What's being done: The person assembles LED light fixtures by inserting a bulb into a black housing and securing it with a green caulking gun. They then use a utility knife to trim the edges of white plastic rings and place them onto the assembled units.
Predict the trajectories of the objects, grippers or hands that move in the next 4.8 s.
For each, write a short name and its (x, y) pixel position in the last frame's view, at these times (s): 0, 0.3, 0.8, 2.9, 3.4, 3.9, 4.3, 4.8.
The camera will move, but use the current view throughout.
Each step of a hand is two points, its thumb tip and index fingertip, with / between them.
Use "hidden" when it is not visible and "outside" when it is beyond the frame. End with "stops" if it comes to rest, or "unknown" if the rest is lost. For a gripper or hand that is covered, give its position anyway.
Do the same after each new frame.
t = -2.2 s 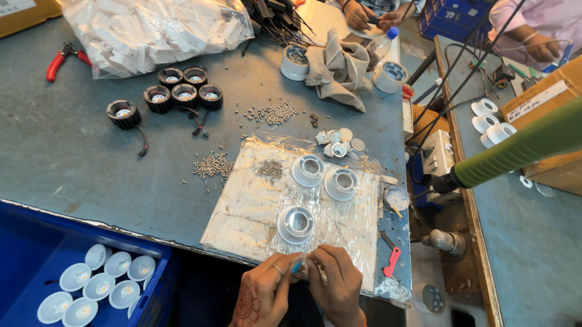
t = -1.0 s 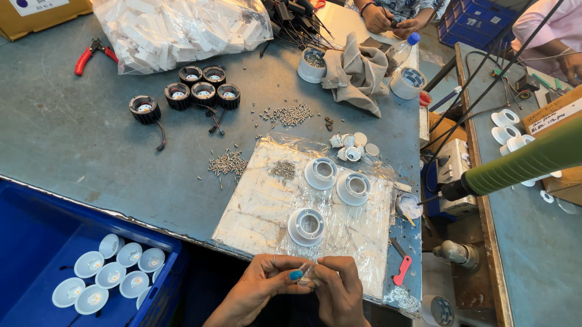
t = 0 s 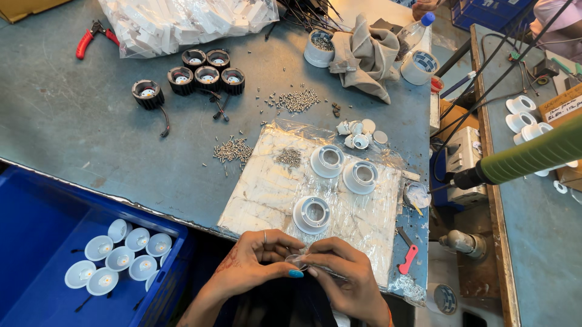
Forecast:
clear round lens: (298, 259) (296, 266) (292, 260) hidden (245, 180) (297, 196) (309, 193) (298, 191)
thin clear protective film: (320, 267) (307, 268) (301, 265) hidden hidden hidden hidden hidden
left hand: (295, 271)/(301, 250) (294, 273)/(300, 242) (291, 265)/(295, 242) (240, 183)/(242, 166) (240, 181)/(241, 163) (297, 207)/(294, 183) (310, 205)/(306, 182) (298, 200)/(295, 182)
right hand: (308, 271)/(300, 257) (305, 278)/(299, 267) (300, 275)/(300, 266) (445, 276)/(448, 272) unknown

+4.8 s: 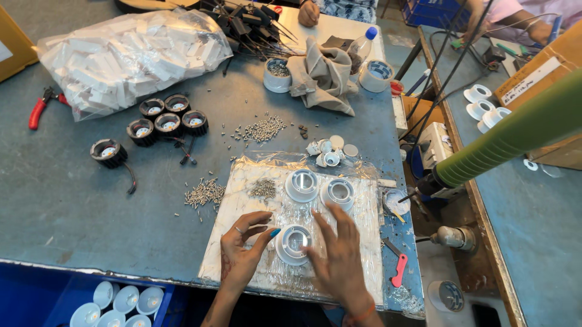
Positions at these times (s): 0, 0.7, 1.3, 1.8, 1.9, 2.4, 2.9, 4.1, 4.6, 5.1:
black LED housing with wire: (108, 153) (108, 153) (108, 153) (108, 153) (108, 153) (108, 153) (108, 153) (240, 247) (237, 250) (234, 249)
clear round lens: (273, 223) (303, 209) (340, 189) stops
small silver-white reflector cup: hidden hidden hidden hidden hidden hidden hidden (276, 188) (251, 228) (234, 247)
left hand: (275, 232)/(269, 214) (304, 220)/(298, 198) (340, 204)/(340, 182) (339, 218)/(341, 195) (340, 217)/(341, 196) (330, 203)/(329, 176) (122, 152)/(70, 132) (235, 265)/(226, 232) (236, 267)/(224, 234) (234, 269)/(219, 233)
right hand: (300, 245)/(314, 211) (354, 205)/(370, 188) (380, 215)/(386, 202) (377, 215)/(377, 203) (376, 215)/(377, 203) (365, 214)/(366, 205) (346, 198)/(347, 188) (282, 195)/(281, 191) (255, 242)/(251, 234) (242, 261)/(236, 255)

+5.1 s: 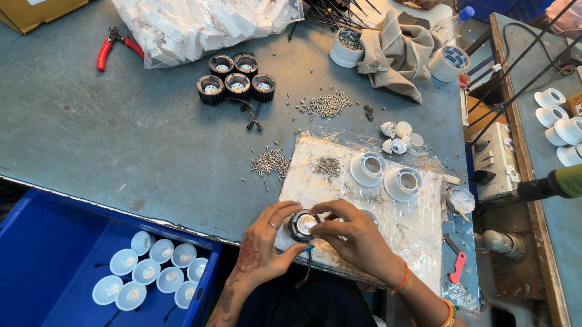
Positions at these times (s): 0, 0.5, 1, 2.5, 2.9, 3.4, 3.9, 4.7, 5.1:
black LED housing with wire: (305, 225) (308, 225) (305, 223) (306, 225) (220, 180) (207, 174) stops
black LED housing with wire: (210, 89) (210, 89) (210, 89) (210, 89) (210, 89) (210, 89) (201, 102) (313, 225) (313, 225)
small silver-white reflector cup: (307, 223) (310, 223) (306, 219) (308, 225) (221, 178) (207, 171) stops
small silver-white reflector cup: hidden hidden hidden (332, 203) (337, 206) (351, 214) (387, 213) (318, 221) (316, 224)
left hand: (307, 245)/(297, 208) (293, 234)/(307, 225) (285, 232)/(308, 226) (305, 244)/(295, 210) (230, 194)/(205, 162) (212, 100)/(188, 52) (214, 122)/(193, 79) (311, 253)/(314, 209) (308, 247)/(315, 226)
right hand: (316, 238)/(312, 232) (322, 228)/(316, 219) (310, 217)/(310, 205) (337, 194)/(339, 188) (339, 202)/(339, 197) (359, 209)/(358, 200) (394, 213)/(397, 202) (322, 216)/(318, 209) (319, 217)/(315, 212)

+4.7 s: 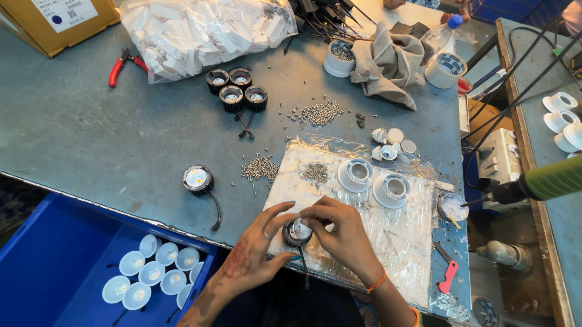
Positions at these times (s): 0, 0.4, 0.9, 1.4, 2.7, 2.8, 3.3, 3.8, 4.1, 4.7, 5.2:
black LED housing with wire: (297, 231) (296, 230) (297, 230) (298, 229) (297, 228) (297, 227) (252, 183) (175, 144) (176, 142) (179, 139) (181, 136)
small silver-white reflector cup: (301, 226) (300, 229) (298, 229) (298, 228) (297, 227) (297, 226) (253, 181) (173, 140) hidden hidden hidden
small silver-white reflector cup: hidden hidden hidden hidden hidden hidden hidden hidden hidden (401, 146) (444, 162)
left hand: (293, 258)/(295, 215) (291, 252)/(297, 231) (277, 242)/(293, 230) (274, 242)/(293, 229) (279, 245)/(294, 232) (285, 247)/(296, 231) (253, 201)/(246, 186) (183, 151)/(164, 133) (212, 133)/(196, 102) (241, 114)/(229, 84) (232, 102)/(221, 73)
right hand: (305, 222)/(302, 214) (303, 223)/(300, 218) (300, 223)/(301, 219) (300, 222)/(304, 219) (301, 221)/(310, 220) (301, 221)/(310, 220) (344, 219)/(344, 213) (431, 211)/(435, 212) (446, 177)/(448, 174) (398, 148)/(400, 144) (452, 171)/(452, 167)

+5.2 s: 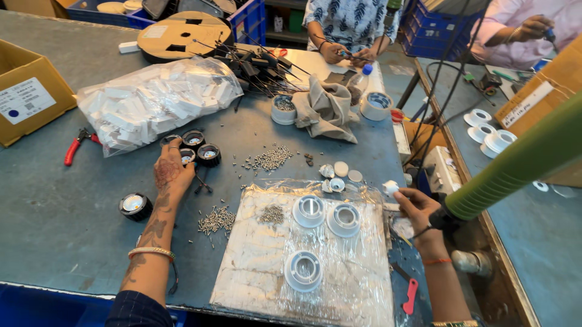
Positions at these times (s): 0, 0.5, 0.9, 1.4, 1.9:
black LED housing with wire: (185, 158) (233, 251) (248, 270) stops
small silver-white reflector cup: (390, 189) (495, 263) (300, 275) (257, 271) (261, 274)
left hand: (193, 162)/(180, 139) (232, 263)/(229, 223) (262, 288)/(245, 248) (246, 285)/(253, 274) (252, 292)/(258, 280)
right hand: (397, 196)/(398, 192) (494, 276)/(497, 275) (304, 283)/(300, 272) (274, 279)/(265, 270) (270, 267)/(264, 264)

